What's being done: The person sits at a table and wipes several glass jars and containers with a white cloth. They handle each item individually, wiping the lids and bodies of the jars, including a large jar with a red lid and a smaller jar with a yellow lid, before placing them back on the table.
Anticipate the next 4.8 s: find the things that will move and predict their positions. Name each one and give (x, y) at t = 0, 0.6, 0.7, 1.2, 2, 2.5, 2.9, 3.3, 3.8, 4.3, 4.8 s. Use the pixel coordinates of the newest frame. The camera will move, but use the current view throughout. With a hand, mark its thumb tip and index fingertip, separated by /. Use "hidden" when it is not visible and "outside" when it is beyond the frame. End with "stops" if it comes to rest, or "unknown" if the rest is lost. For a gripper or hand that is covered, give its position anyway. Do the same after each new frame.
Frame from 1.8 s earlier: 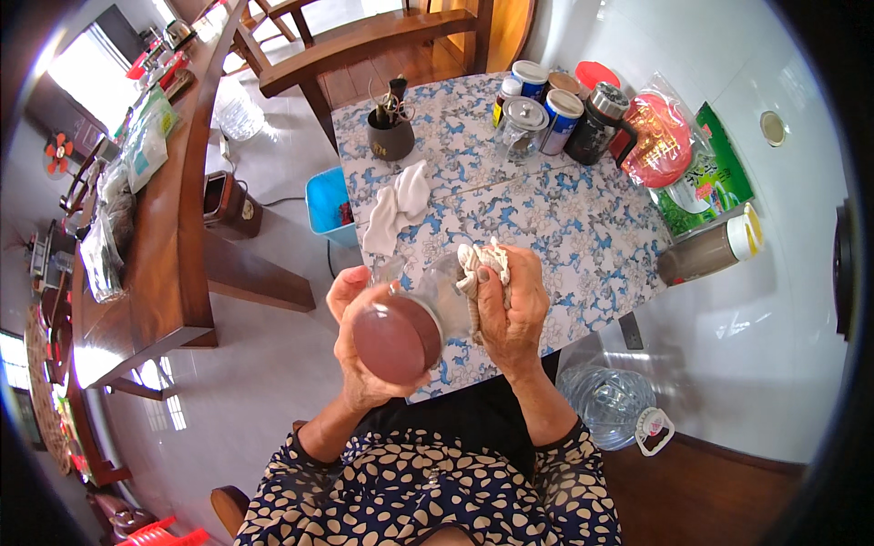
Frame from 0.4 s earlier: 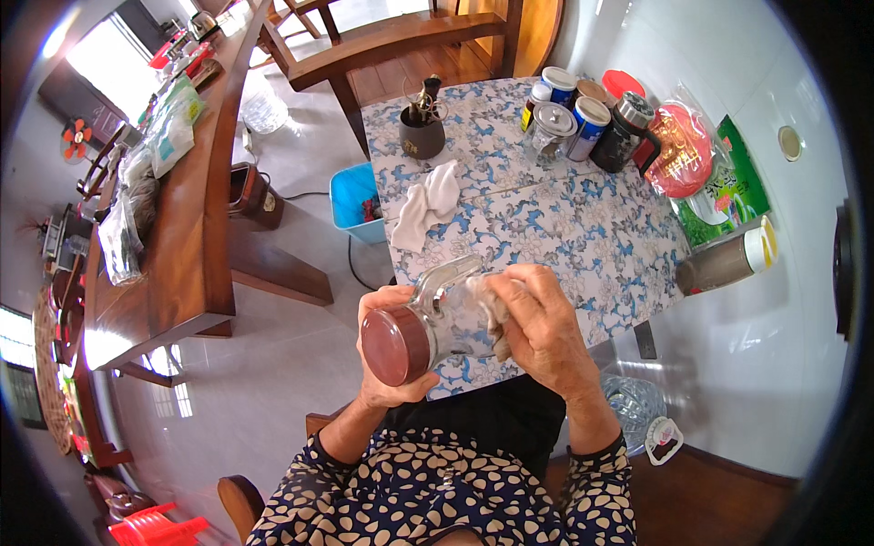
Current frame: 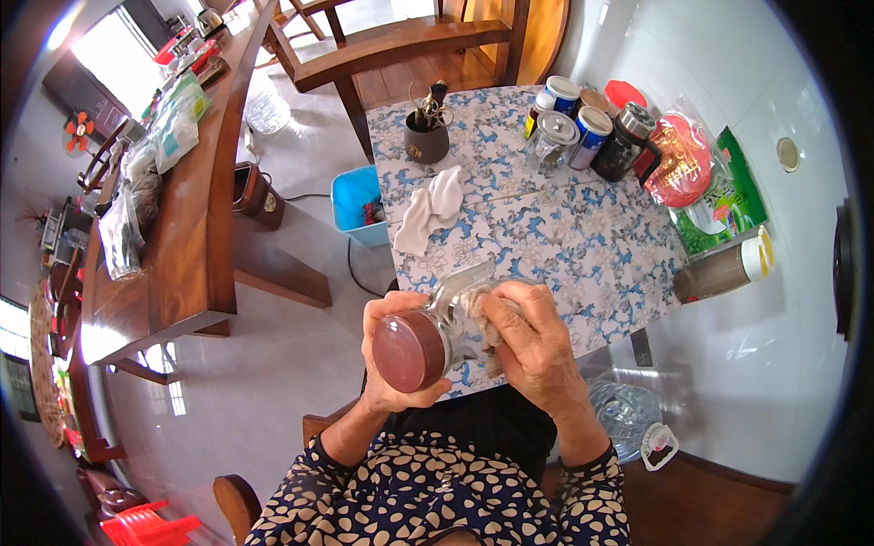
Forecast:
clear glass jar with red-brown lid and handle: (453, 325) (463, 348) (466, 343) (458, 339) (468, 330) (501, 319) (505, 324) (518, 327) (514, 345) (526, 343) (520, 354)
off-white wiping cloth: (478, 314) (473, 315) (492, 308) (460, 319) (494, 310) (547, 292) (541, 309) (565, 304) (527, 325) (539, 295) (497, 316)
left hand: (454, 386)/(412, 302) (463, 406)/(434, 316) (464, 405)/(434, 319) (460, 394)/(426, 304) (461, 387)/(414, 305) (474, 373)/(447, 304) (468, 380)/(447, 325) (477, 389)/(470, 326) (474, 398)/(479, 343) (475, 399)/(485, 361) (474, 403)/(486, 371)
right hand: (493, 332)/(486, 300) (484, 329)/(482, 288) (498, 316)/(499, 273) (493, 333)/(485, 300) (498, 327)/(512, 300) (548, 291)/(566, 271) (541, 319)/(557, 297) (565, 313)/(576, 287) (539, 335)/(531, 324) (553, 299)/(540, 278) (515, 322)/(499, 312)

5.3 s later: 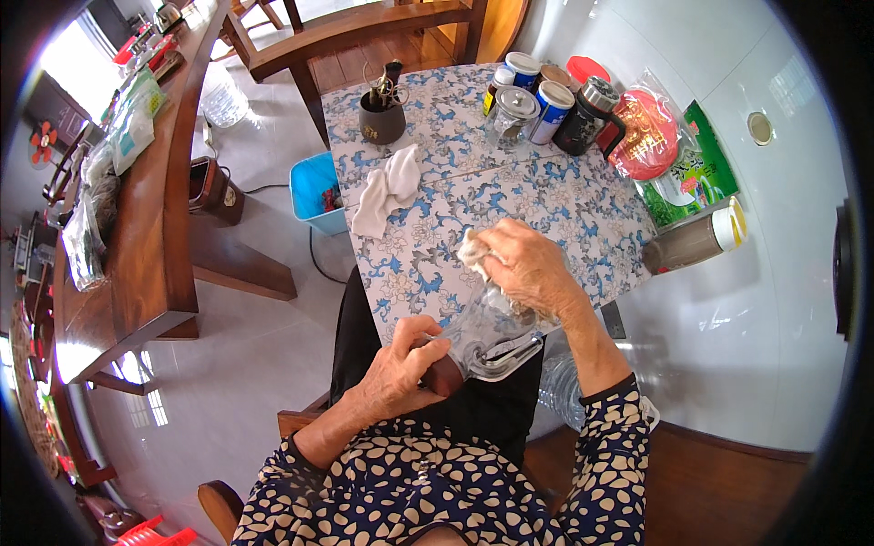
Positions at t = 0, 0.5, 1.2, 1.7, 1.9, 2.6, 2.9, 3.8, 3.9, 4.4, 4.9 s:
clear glass jar with red-brown lid and handle: (492, 322) (474, 295) (482, 278) (481, 283) (477, 288) (478, 286) (483, 284) (491, 311) (489, 313) (496, 316) (490, 299)
off-white wiping cloth: (477, 254) (518, 241) (456, 293) (543, 249) (534, 252) (525, 261) (540, 246) (538, 258) (530, 264) (538, 262) (559, 262)
left hand: (444, 382)/(447, 342) (445, 358)/(406, 306) (432, 329)/(399, 316) (439, 337)/(416, 309) (431, 327)/(416, 312) (445, 341)/(423, 312) (448, 341)/(429, 314) (455, 369)/(450, 332) (453, 370)/(448, 333) (457, 380)/(458, 336) (455, 348)/(420, 285)
right hand: (487, 258)/(479, 239) (530, 249)/(534, 227) (469, 315)/(476, 294) (561, 243)/(570, 230) (541, 263)/(556, 238) (529, 256)/(534, 231) (546, 240)/(546, 216) (545, 255)/(540, 233) (533, 273)/(528, 249) (543, 269)/(539, 247) (569, 254)/(570, 236)

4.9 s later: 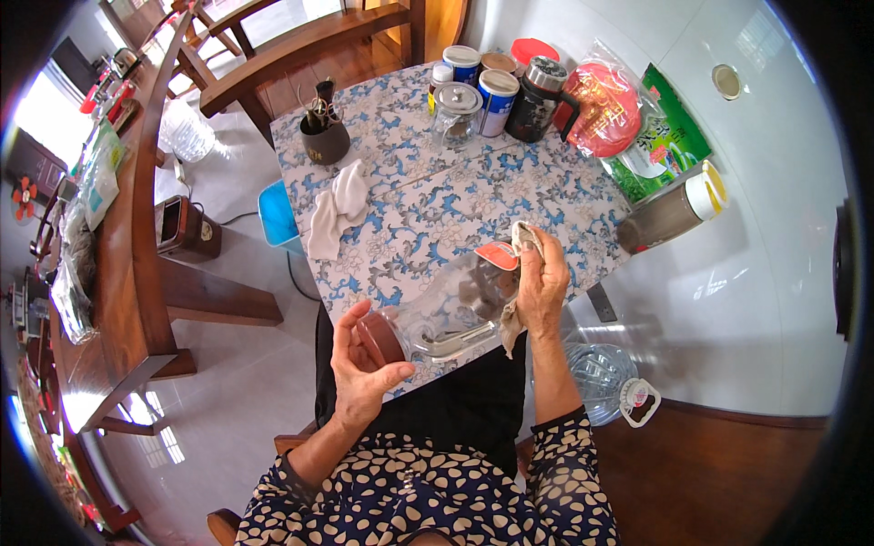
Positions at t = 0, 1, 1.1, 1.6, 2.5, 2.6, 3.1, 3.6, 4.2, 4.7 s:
clear glass jar with red-brown lid and handle: (448, 308) (418, 262) (415, 270) (401, 309) (405, 322) (401, 319) (380, 307) (378, 317) (378, 332) (380, 316)
off-white wiping cloth: (520, 259) (553, 264) (537, 273) (479, 304) (458, 300) (456, 306) (465, 351) (482, 314) (436, 323) (406, 366)
left hand: (413, 365)/(375, 304) (367, 233)/(398, 226) (356, 238)/(392, 230) (353, 279)/(396, 259) (369, 287)/(411, 268) (363, 282)/(407, 264) (332, 273)/(381, 253) (309, 292)/(357, 259) (342, 327)/(380, 279) (364, 313)/(383, 271)
right hand: (530, 249)/(529, 230) (555, 266)/(558, 245) (547, 281)/(548, 256) (476, 303)/(464, 275) (464, 294)/(451, 265) (465, 310)/(453, 274) (478, 362)/(472, 333) (499, 322)/(494, 292) (456, 325)/(434, 297) (431, 370)/(408, 351)

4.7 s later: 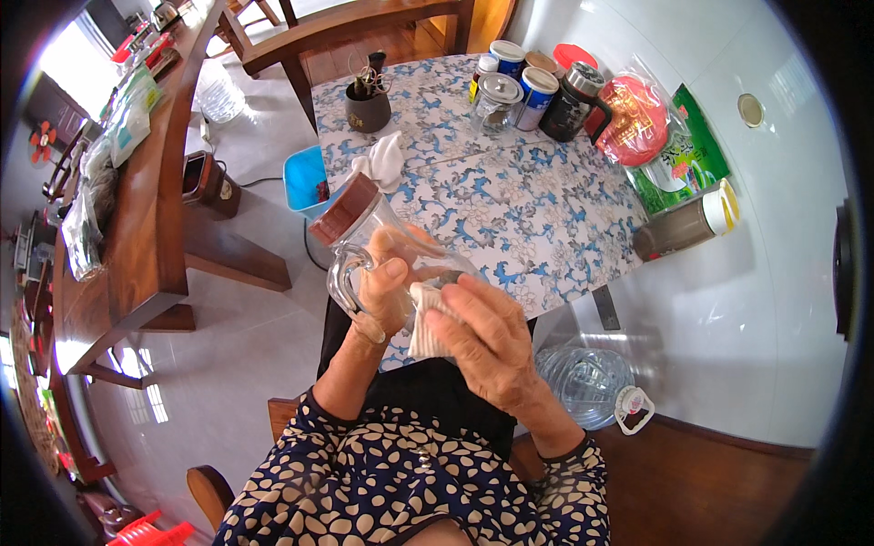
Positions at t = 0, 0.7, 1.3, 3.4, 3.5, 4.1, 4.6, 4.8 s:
clear glass jar with red-brown lid and handle: (410, 273) (428, 276) (400, 265) (435, 264) (438, 263) (448, 239) (422, 247) (435, 262)
off-white wiping cloth: (432, 322) (525, 289) (517, 264) (493, 290) (495, 288) (514, 276) (494, 264) (488, 247)
left hand: (397, 266)/(417, 232) (388, 231)/(426, 214) (347, 210)/(417, 205) (365, 211)/(428, 207) (368, 211)/(428, 209) (396, 273)/(434, 218) (415, 307)/(423, 221) (422, 325)/(441, 237)
right hand: (454, 331)/(439, 305) (528, 289)/(506, 265) (513, 281)/(498, 258) (500, 308)/(478, 259) (501, 308)/(480, 258) (508, 306)/(507, 248) (500, 278)/(495, 233) (504, 253)/(488, 225)

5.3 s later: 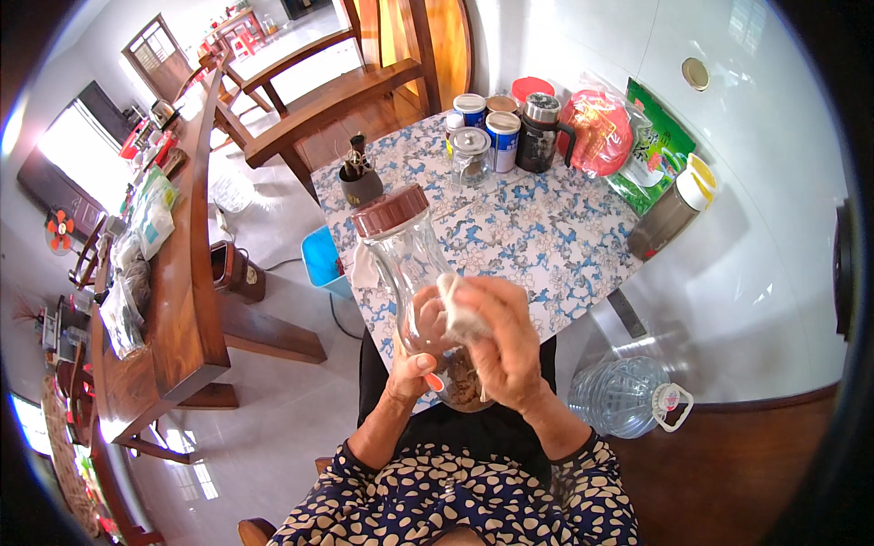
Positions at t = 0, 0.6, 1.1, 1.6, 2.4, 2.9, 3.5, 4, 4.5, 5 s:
clear glass jar with red-brown lid and handle: (426, 303) (405, 298) (394, 291) (379, 277) (370, 265) (381, 272) (355, 264) (357, 266) (366, 271) (386, 285)
off-white wiping cloth: (459, 311) (474, 294) (483, 312) (479, 318) (468, 326) (469, 326) (448, 368) (464, 293) (455, 310) (461, 278)
left hand: (430, 359)/(435, 287) (395, 351)/(418, 271) (363, 336)/(393, 261) (350, 303)/(368, 245) (321, 285)/(349, 242) (325, 301)/(353, 246) (328, 288)/(338, 252) (369, 291)/(356, 260) (387, 323)/(382, 259) (402, 365)/(411, 269)
right hand: (470, 327)/(466, 292) (487, 295)/(474, 279) (487, 327)/(487, 302) (500, 300)/(476, 289) (461, 330)/(478, 312) (501, 272)/(481, 272) (458, 333)/(444, 329) (461, 300)/(476, 271) (455, 315)/(457, 290) (453, 262)/(445, 255)

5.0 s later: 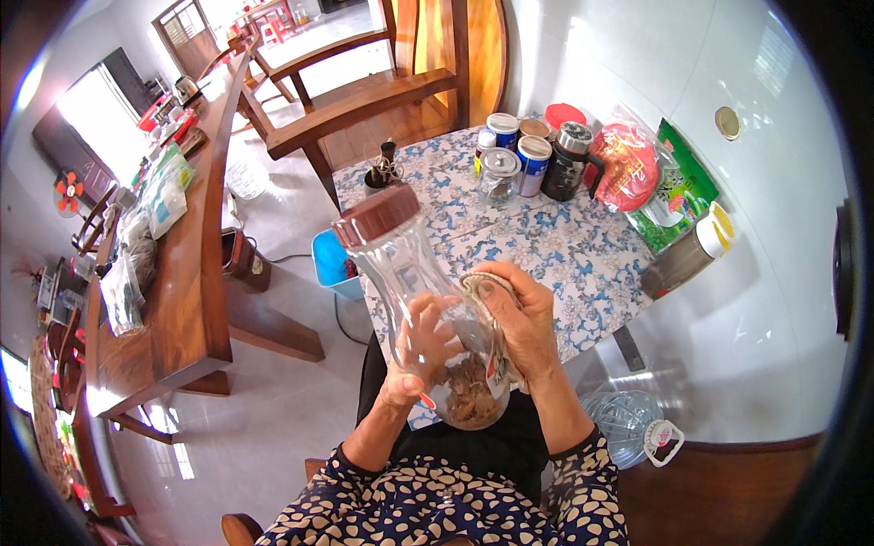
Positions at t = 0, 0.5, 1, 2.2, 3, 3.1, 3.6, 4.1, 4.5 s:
clear glass jar with red-brown lid and handle: (430, 314) (427, 308) (464, 267) (616, 187) stops
off-white wiping cloth: (486, 303) (500, 388) (504, 402) (578, 299) (676, 318) (678, 304) (662, 302) (569, 289) (563, 331)
smoky bottle with yellow and white lid: (688, 253) (688, 253) (688, 253) (688, 253) (688, 253) (688, 253) (623, 265) (528, 320) (509, 339)
left hand: (421, 385)/(435, 288) (402, 361)/(424, 280) (469, 310)/(438, 249) (624, 234)/(591, 185) (650, 285)/(639, 231) (670, 282)/(665, 227) (629, 284)/(611, 238) (521, 329)/(519, 287) (506, 381)/(499, 299)
right hand: (480, 287)/(473, 278) (482, 325)/(471, 324) (507, 360)/(493, 346) (597, 265)/(600, 256) (693, 305)/(698, 296) (695, 288)/(697, 277) (672, 296)/(679, 284) (565, 297)/(579, 267) (565, 301)/(562, 278)

